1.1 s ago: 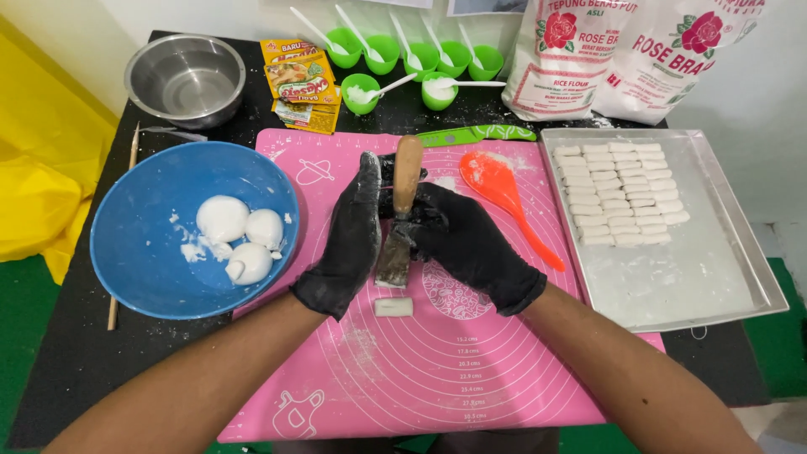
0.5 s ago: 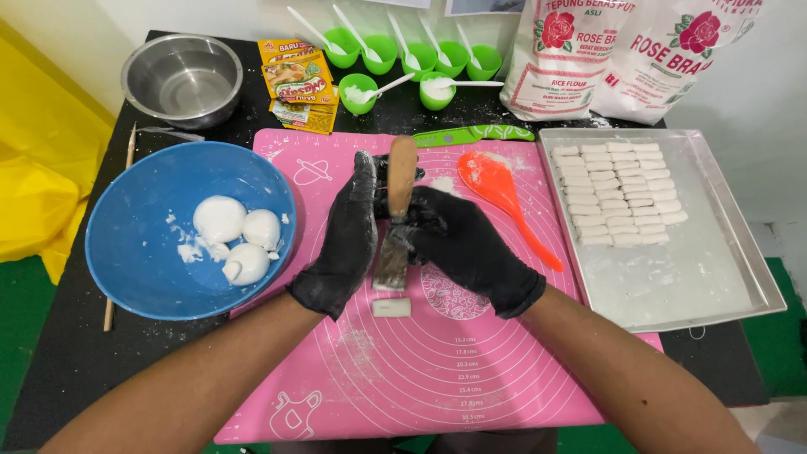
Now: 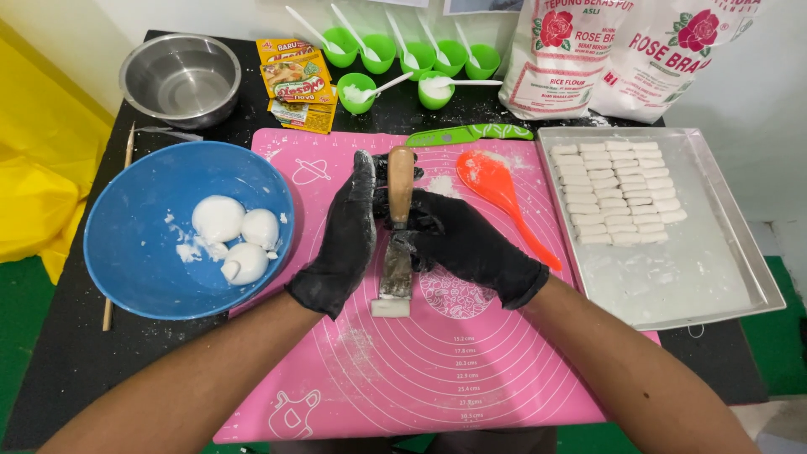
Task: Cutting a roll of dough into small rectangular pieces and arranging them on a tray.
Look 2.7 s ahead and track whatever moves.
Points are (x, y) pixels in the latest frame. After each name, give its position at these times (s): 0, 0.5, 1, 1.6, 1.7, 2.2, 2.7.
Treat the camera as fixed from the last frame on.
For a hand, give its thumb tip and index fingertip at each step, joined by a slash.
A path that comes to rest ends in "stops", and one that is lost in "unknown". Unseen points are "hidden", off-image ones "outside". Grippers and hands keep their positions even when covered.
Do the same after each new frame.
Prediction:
metal scraper with wooden handle: (398, 226) (398, 224) (394, 226) (388, 241) (388, 243) (389, 275) (453, 207)
small rectangular white dough piece: (390, 308) (390, 308) (390, 308) (390, 323) (392, 326) (416, 352) (472, 296)
left hand: (378, 165)/(383, 141) (377, 167)/(381, 143) (375, 154)/(393, 146) (359, 140)/(404, 155) (363, 139)/(412, 156) (361, 143)/(397, 149) (394, 171)/(426, 173)
right hand: (395, 241)/(383, 199) (397, 245)/(388, 200) (399, 251)/(385, 208) (394, 260)/(376, 229) (396, 264)/(377, 234) (407, 297)/(387, 265) (461, 215)/(445, 211)

